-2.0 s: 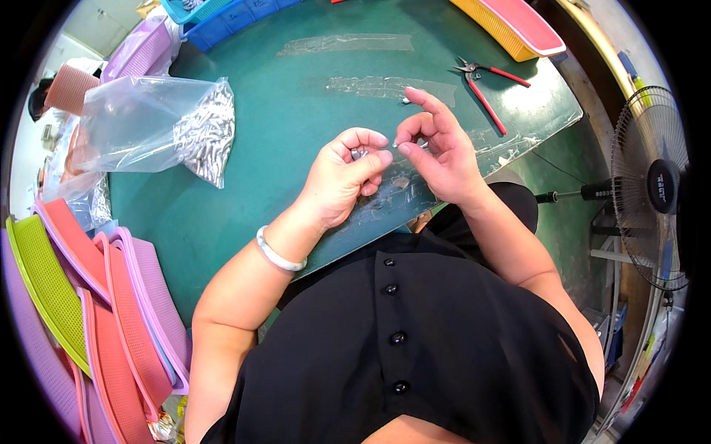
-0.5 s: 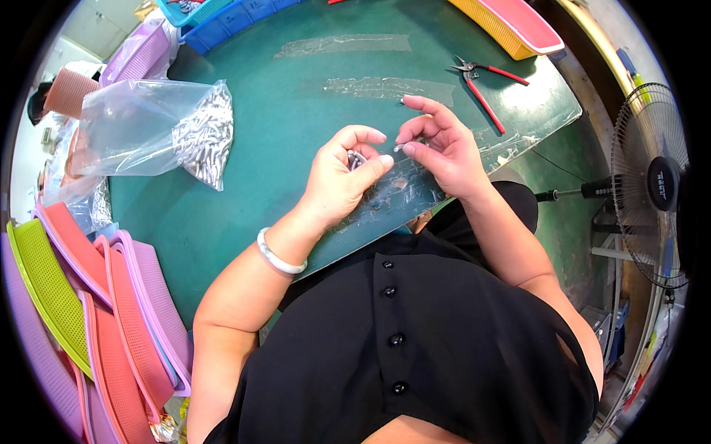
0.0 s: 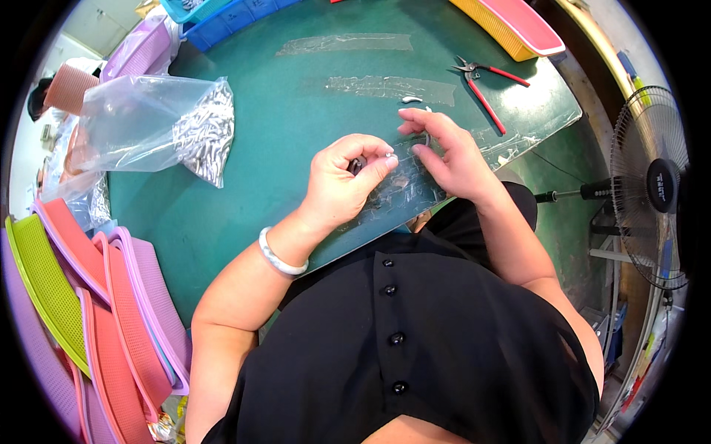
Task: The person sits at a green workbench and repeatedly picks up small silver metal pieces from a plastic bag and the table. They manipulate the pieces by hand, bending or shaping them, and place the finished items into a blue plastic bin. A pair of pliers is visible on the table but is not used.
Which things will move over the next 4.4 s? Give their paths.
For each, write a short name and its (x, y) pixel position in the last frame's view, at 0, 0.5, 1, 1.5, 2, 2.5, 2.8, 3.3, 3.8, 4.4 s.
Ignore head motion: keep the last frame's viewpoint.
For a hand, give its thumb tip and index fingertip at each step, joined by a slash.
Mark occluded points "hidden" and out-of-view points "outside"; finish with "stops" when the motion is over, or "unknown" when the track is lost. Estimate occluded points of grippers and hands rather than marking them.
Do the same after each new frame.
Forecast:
small curved silver metal piece: (390, 155) (364, 146) hidden hidden hidden hidden hidden hidden hidden hidden
small curved silver metal piece: (425, 139) (421, 143) (389, 153) (388, 160) hidden hidden hidden hidden hidden hidden
small curved silver metal piece: (412, 99) (412, 99) (412, 99) (412, 99) (409, 121) (388, 151) (386, 150) (387, 148) (387, 147) hidden
small curved silver metal piece: (429, 110) (429, 110) (429, 110) hidden hidden hidden (420, 124) (430, 125) (431, 128) (384, 143)
left hand: (392, 165)/(388, 154) (357, 131)/(367, 136) (397, 161)/(388, 151) (391, 164)/(385, 160) (368, 148)/(364, 143) (388, 158)/(386, 159) (385, 154)/(392, 151) stops
right hand: (418, 152)/(405, 115) (431, 147)/(416, 123) (398, 162)/(399, 111) (422, 125)/(407, 92) (423, 121)/(410, 89) (403, 149)/(388, 105) (430, 140)/(415, 109) (439, 130)/(426, 105) (441, 131)/(430, 105) (404, 144)/(391, 113)

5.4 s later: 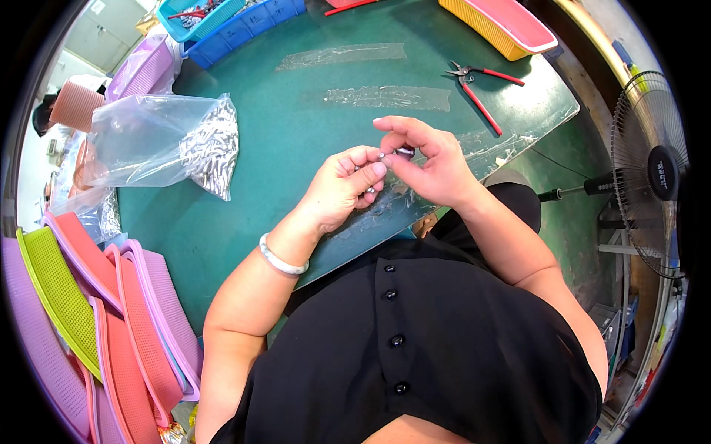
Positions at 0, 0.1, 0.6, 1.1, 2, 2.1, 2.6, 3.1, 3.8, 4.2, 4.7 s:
handful of small silver metal pieces: (367, 183) (363, 185) (359, 181) (360, 183) (361, 185) (361, 185) (364, 186) (364, 189) (356, 162) (363, 157) (356, 166)
left hand: (382, 162)/(388, 164) (377, 159)/(383, 161) (370, 150)/(373, 156) (369, 151)/(377, 160) (370, 149)/(380, 165) (370, 149)/(379, 165) (375, 154)/(382, 162) (378, 162)/(385, 162) (375, 162)/(379, 142) (365, 162)/(375, 125) (367, 168)/(335, 104)
right hand: (392, 158)/(380, 123) (395, 157)/(382, 118) (392, 153)/(386, 105) (388, 157)/(384, 105) (384, 152)/(382, 111) (383, 152)/(381, 110) (387, 157)/(383, 110) (426, 99)/(424, 69) (402, 139)/(386, 105) (371, 161)/(369, 119) (378, 163)/(375, 114)

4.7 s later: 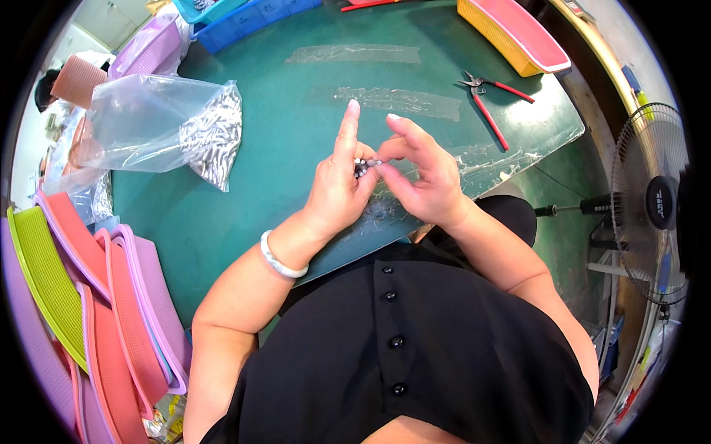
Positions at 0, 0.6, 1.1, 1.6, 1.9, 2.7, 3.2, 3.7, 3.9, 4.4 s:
handful of small silver metal pieces: (362, 168) (361, 169) (362, 168) (364, 171) (363, 169) (307, 138) (294, 129) (98, 119) hidden hidden
left hand: (372, 171)/(348, 103) (374, 172)/(345, 104) (376, 171)/(347, 104) (378, 171)/(352, 102) (376, 172)/(354, 108) (293, 110)/(320, 111) (258, 106)/(302, 91) (87, 83)/(101, 73) (77, 95)/(80, 97) (64, 101)/(70, 100)
right hand: (385, 167)/(390, 118) (388, 170)/(388, 122) (387, 170)/(383, 124) (381, 176)/(374, 128) (379, 172)/(376, 124) (399, 158)/(396, 125) (396, 165)/(390, 135) (396, 168)/(390, 141) (394, 170)/(388, 144) (390, 165)/(383, 143)

